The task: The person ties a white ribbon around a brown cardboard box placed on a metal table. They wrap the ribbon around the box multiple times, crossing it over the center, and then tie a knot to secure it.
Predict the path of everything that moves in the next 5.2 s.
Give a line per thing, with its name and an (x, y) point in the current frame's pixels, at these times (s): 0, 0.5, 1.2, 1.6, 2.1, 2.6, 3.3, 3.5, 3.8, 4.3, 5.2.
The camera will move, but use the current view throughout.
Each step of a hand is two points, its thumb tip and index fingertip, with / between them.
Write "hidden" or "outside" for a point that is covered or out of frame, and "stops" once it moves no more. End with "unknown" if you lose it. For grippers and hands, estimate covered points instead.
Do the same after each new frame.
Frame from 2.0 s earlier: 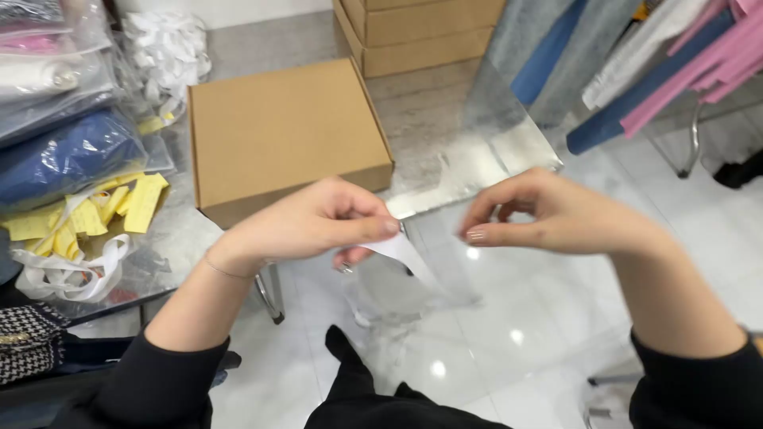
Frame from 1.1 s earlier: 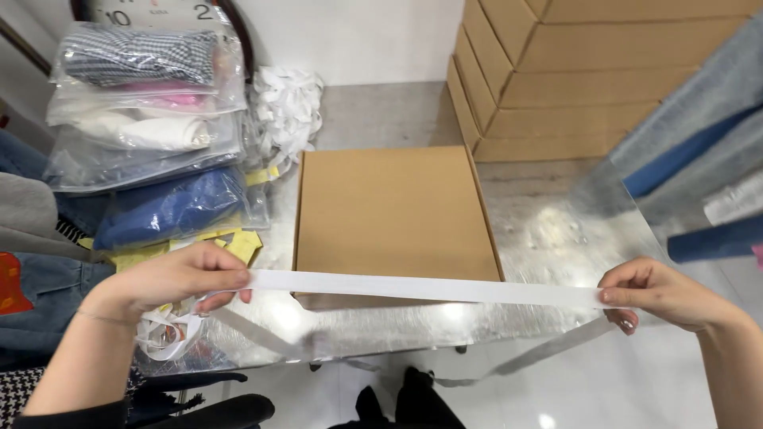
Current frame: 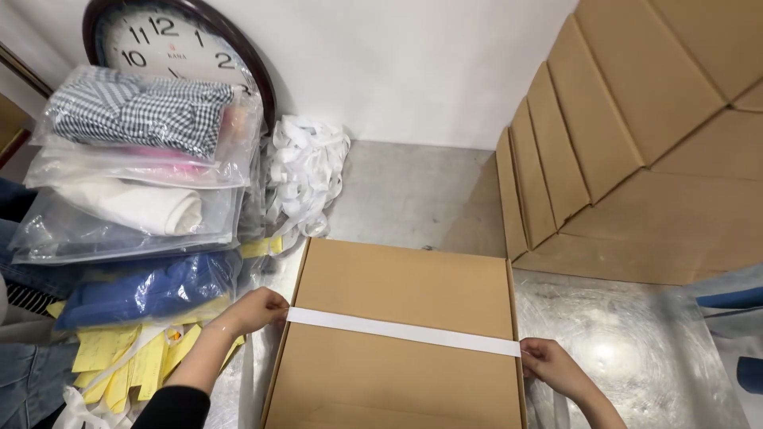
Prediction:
flat brown cardboard box: (399, 346) (399, 346) (399, 346) (399, 346) (404, 349) (400, 374) (427, 381) (414, 389) (403, 381) (408, 365) (408, 365)
long white ribbon: (403, 331) (398, 343) (405, 339) (403, 336) (405, 338) (403, 360) outside outside outside outside outside
left hand: (286, 314)/(283, 323) (263, 359)/(265, 360) (275, 316)/(283, 315) (272, 319)/(282, 320) (285, 349)/(291, 351) (295, 375)/(296, 366) (263, 363)/(268, 336) (259, 378)/(272, 343) (254, 396)/(279, 369) (203, 380)/(212, 375) (186, 321)/(194, 305)
right hand: (517, 354)/(512, 363) (508, 359)/(501, 360) (521, 363)/(534, 375) (531, 356)/(514, 358) (511, 355)/(507, 353) (516, 377)/(509, 367) (553, 338)/(536, 296) (550, 354)/(531, 315) (550, 380)/(521, 351) (583, 371)/(573, 361) (524, 366)/(504, 331)

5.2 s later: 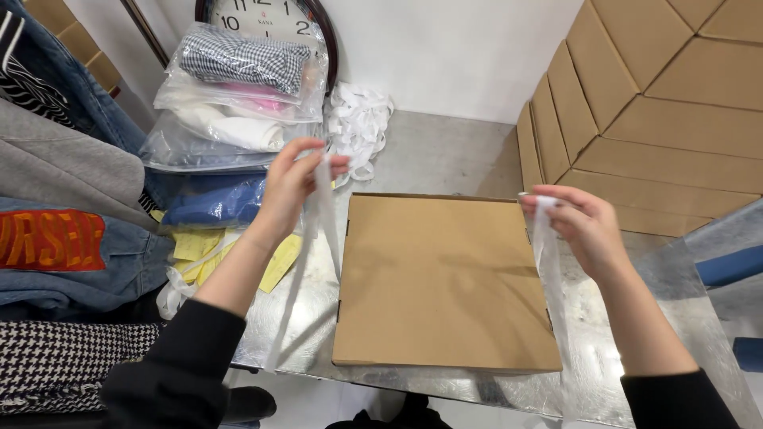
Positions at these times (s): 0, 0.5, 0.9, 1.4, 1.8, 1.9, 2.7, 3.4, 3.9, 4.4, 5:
long white ribbon: (548, 256) (457, 198) (456, 210) (420, 250) (422, 256) (419, 254) (430, 267) (454, 259) (451, 256) (436, 272) (440, 282)
left hand: (321, 154)/(323, 149) (493, 144)/(516, 154) (467, 179)/(465, 200) (246, 224)/(267, 211) (188, 314)/(192, 289) (169, 289)/(176, 276) (384, 333)/(373, 334) (441, 272)/(437, 287) (423, 283)/(434, 293) (425, 340)/(442, 350) (427, 374)/(442, 366)
right hand: (547, 209)/(533, 192) (453, 174)/(443, 168) (481, 166)/(459, 194) (590, 184)/(579, 192) (736, 199)/(732, 202) (726, 196)/(720, 196) (567, 232)/(565, 232) (500, 233)/(500, 231) (444, 190)/(451, 192) (449, 181)/(452, 176) (458, 170)/(466, 169)

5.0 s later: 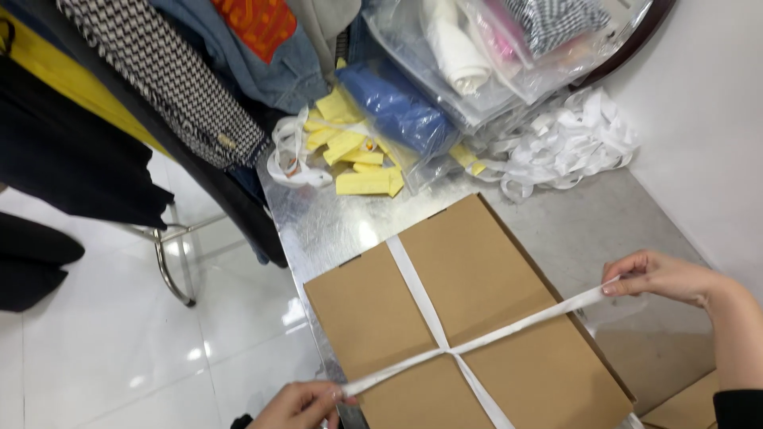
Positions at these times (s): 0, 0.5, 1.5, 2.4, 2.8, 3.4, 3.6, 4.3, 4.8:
flat brown cardboard box: (463, 334) (463, 334) (444, 347) (408, 384) (378, 372) (366, 368) (350, 375) stops
long white ribbon: (449, 349) (446, 347) (439, 345) (414, 364) (384, 360) (365, 351) (358, 359) stops
left hand: (339, 391)/(358, 404) (341, 394)/(355, 418) (335, 360)/(336, 385) (307, 316)/(300, 321) (266, 301)/(256, 309) (287, 296)/(283, 306) (275, 280)/(266, 284) (242, 261)/(225, 270) (280, 272)/(290, 266)
right hand: (602, 293)/(612, 303) (561, 272)/(566, 283) (540, 320)/(535, 312) outside outside outside outside stops

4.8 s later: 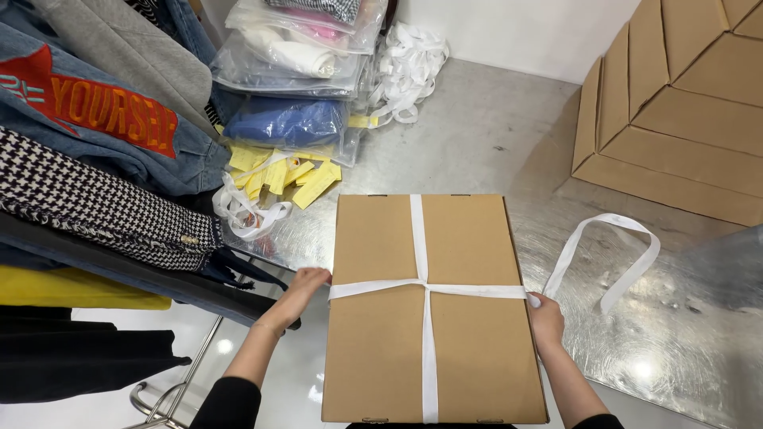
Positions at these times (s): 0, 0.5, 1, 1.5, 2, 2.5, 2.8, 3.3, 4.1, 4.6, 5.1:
flat brown cardboard box: (429, 304) (431, 303) (432, 304) (432, 304) (432, 304) (432, 304) (432, 304) (426, 309) (494, 275) (456, 282) (454, 282)
long white ribbon: (426, 285) (427, 285) (426, 286) (425, 285) (423, 285) (426, 289) (422, 290) (417, 295) (489, 268) (450, 276) (452, 278)
left hand: (332, 267)/(330, 270) (336, 288)/(334, 303) (333, 304)/(331, 315) (338, 302)/(327, 307) (333, 292)/(325, 305) (321, 297)/(321, 310) (322, 289)/(323, 297) (336, 300)/(340, 293) (326, 230)/(341, 206) (347, 279)/(367, 264) (294, 277)/(300, 269)
right hand: (525, 297)/(524, 293) (526, 298)/(525, 293) (536, 300)/(542, 279) (533, 302)/(522, 288) (532, 302)/(529, 305) (553, 296)/(555, 300) (521, 290)/(518, 284) (509, 306)/(510, 294) (567, 228)/(554, 221) (547, 272)/(537, 261) (511, 258)/(508, 245)

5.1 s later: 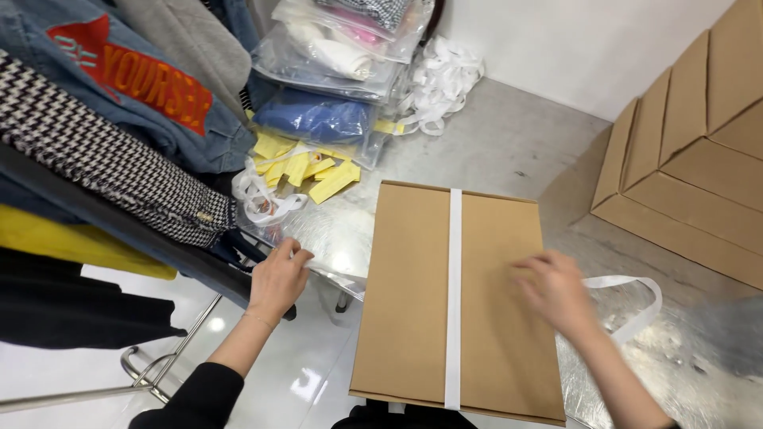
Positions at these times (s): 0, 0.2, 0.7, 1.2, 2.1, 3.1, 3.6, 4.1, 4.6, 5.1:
long white ribbon: (454, 292) (451, 279) (295, 277) (291, 261) (443, 203) (450, 274) (451, 269) (451, 277) (453, 285) (453, 276)
left hand: (300, 266)/(307, 260) (299, 262)/(306, 254) (286, 278)/(283, 264) (319, 273)/(310, 260) (390, 215)/(395, 240) (355, 246)/(357, 281) (324, 272)/(332, 272) (318, 299)/(329, 284) (333, 312)/(333, 292) (325, 275)/(327, 277)
right hand: (516, 281)/(515, 267) (372, 287)/(370, 268) (307, 294)/(312, 292) (249, 257)/(259, 252) (515, 183)/(499, 120) (567, 286)/(580, 317) (637, 263)/(652, 289) (661, 243)/(671, 273) (649, 254)/(646, 270) (656, 269)/(644, 280)

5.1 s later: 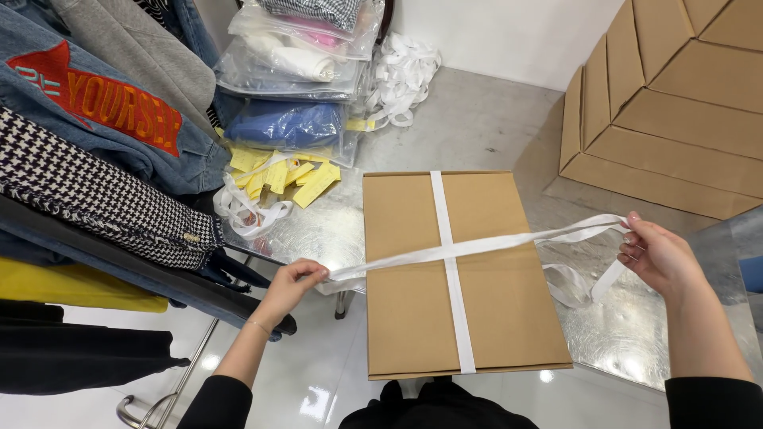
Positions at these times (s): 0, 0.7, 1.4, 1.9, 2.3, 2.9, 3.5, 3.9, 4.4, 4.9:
long white ribbon: (449, 251) (454, 268) (441, 258) (450, 253) (446, 257) (444, 252) (456, 274) stops
left hand: (326, 273)/(328, 275) (343, 249)/(345, 246) (405, 255)/(403, 267) (440, 254)/(436, 267) (441, 251)/(433, 262) (410, 255)/(409, 250) (434, 290)/(424, 253) (522, 315)/(516, 280) (565, 312)/(556, 280) (578, 289)/(575, 261)
right hand: (627, 213)/(619, 225) (573, 242)/(569, 241) (492, 253)/(489, 252) (470, 261)/(469, 251) (469, 259)/(469, 257) (687, 260)/(688, 263) (757, 272)/outside (544, 293)/(540, 276) (632, 291)/(648, 300) (627, 220)/(625, 227)

